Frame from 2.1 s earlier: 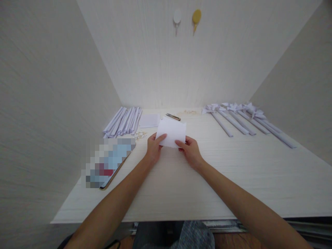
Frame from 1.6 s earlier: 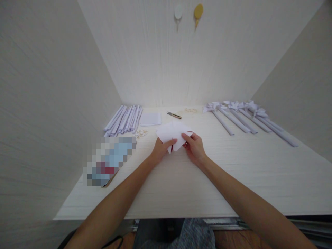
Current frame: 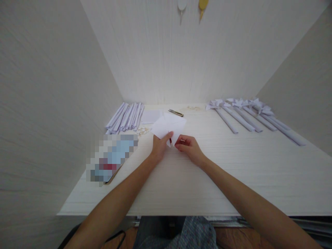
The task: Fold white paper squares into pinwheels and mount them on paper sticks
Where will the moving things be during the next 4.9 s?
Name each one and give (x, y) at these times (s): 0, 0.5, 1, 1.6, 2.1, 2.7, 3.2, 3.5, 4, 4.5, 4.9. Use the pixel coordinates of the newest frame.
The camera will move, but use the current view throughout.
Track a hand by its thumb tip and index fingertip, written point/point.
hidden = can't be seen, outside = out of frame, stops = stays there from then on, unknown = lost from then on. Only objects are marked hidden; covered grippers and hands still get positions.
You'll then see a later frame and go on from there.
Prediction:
white paper square: (169, 127) (171, 127) (170, 127) (173, 127) (175, 127) (177, 128) (171, 126) stops
left hand: (173, 132)/(169, 126) (174, 133)/(170, 127) (174, 133)/(170, 127) (176, 133)/(172, 128) (166, 128)/(163, 131) (180, 139)/(177, 134) (176, 135)/(174, 133) stops
right hand: (174, 145)/(176, 145) (170, 146)/(176, 148) (170, 145)/(176, 148) (170, 145)/(173, 145) (173, 144)/(173, 145) (190, 128)/(193, 134) (174, 138)/(179, 148) (174, 139)/(178, 146) (173, 143)/(180, 145) (179, 134)/(180, 144) (172, 141)/(175, 145)

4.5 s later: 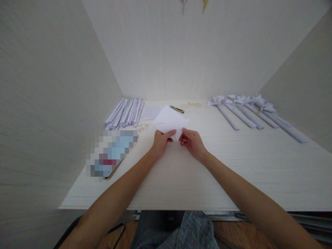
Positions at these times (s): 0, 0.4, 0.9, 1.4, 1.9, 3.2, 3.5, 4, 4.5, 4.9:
left hand: (177, 130)/(174, 130) (177, 131)/(174, 131) (172, 127)/(169, 126) (172, 126)/(169, 127) (167, 124)/(169, 126) (177, 131)/(174, 129) (176, 130)/(172, 129) (176, 130)/(172, 130) (176, 130)/(172, 129) (175, 130)/(171, 128)
right hand: (180, 130)/(180, 140) (173, 137)/(175, 142) (173, 139)/(176, 143) (182, 131)/(185, 136) (183, 131)/(188, 136) (189, 123)/(188, 132) (187, 125)/(188, 133) (176, 134)/(177, 141) (174, 137)/(177, 141) (173, 141)/(177, 140)

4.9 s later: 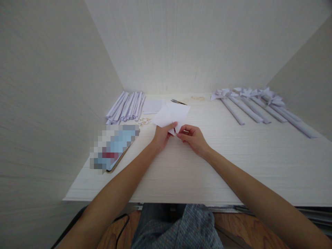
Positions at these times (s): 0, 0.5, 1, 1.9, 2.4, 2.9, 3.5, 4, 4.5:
left hand: (178, 123)/(173, 121) (178, 124)/(174, 122) (179, 124)/(176, 121) (179, 123)/(176, 120) (181, 125)/(176, 123) (171, 119)/(168, 116) (172, 118)/(168, 114) (174, 119)/(171, 116) (169, 117)/(164, 112)
right hand: (176, 135)/(180, 134) (177, 136)/(181, 135) (174, 133)/(179, 137) (172, 139)/(178, 140) (175, 133)/(178, 139) (174, 135)/(178, 141) (173, 135)/(177, 140) (173, 135)/(177, 138) (178, 135)/(178, 128)

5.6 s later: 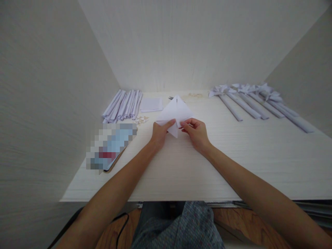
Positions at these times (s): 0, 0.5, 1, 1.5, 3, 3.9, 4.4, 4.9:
white paper square: (176, 116) (177, 117) (179, 125) (178, 128) (179, 128) (167, 117) (168, 117) (171, 117)
left hand: (176, 119)/(174, 115) (178, 121)/(176, 116) (178, 125)/(178, 124) (178, 130)/(178, 127) (180, 129)/(177, 126) (168, 118)/(166, 116) (169, 118)/(168, 113) (174, 119)/(172, 118)
right hand: (180, 123)/(182, 126) (181, 122)/(183, 125) (183, 125)/(187, 127) (182, 128)/(187, 129) (182, 128)/(186, 129) (183, 127)/(186, 130) (173, 134)/(172, 133) (179, 121)/(178, 124)

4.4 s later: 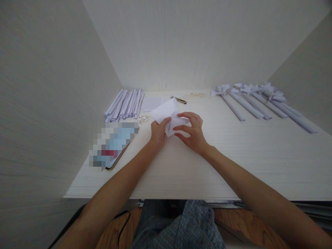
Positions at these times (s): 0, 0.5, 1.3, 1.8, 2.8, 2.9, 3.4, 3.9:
white paper square: (170, 116) (173, 116) (176, 117) (176, 117) (176, 118) (176, 118) (176, 117) (181, 126)
left hand: (171, 117)/(170, 112) (177, 118)/(174, 117) (179, 120)/(177, 120) (179, 121)/(178, 122) (180, 122)/(178, 122) (180, 122)/(177, 121) (179, 121)/(176, 118) (180, 123)/(179, 124)
right hand: (175, 133)/(174, 132) (181, 121)/(180, 123) (182, 121)/(183, 126) (182, 121)/(184, 127) (181, 122)/(183, 128) (181, 122)/(184, 128) (181, 122)/(189, 117) (187, 128)/(191, 116)

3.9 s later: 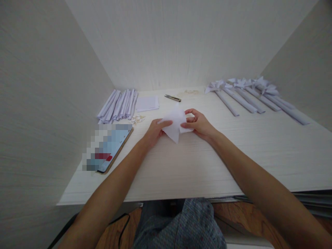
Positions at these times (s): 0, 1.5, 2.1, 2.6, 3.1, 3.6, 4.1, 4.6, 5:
white paper square: (175, 124) (167, 121) (169, 120) (171, 121) (171, 121) (171, 121) (173, 120) (180, 128) (179, 136)
left hand: (173, 122)/(173, 123) (168, 119)/(165, 117) (171, 120)/(168, 119) (173, 121)/(171, 120) (174, 122)/(171, 120) (174, 122)/(171, 120) (175, 122)/(173, 122) (175, 122)/(177, 124) (181, 136)/(175, 140)
right hand: (181, 126)/(185, 115) (173, 132)/(168, 136) (175, 122)/(176, 125) (177, 121)/(179, 125) (177, 122)/(179, 125) (177, 122)/(179, 126) (177, 122)/(188, 115) (184, 128)/(189, 114) (183, 137)/(182, 120)

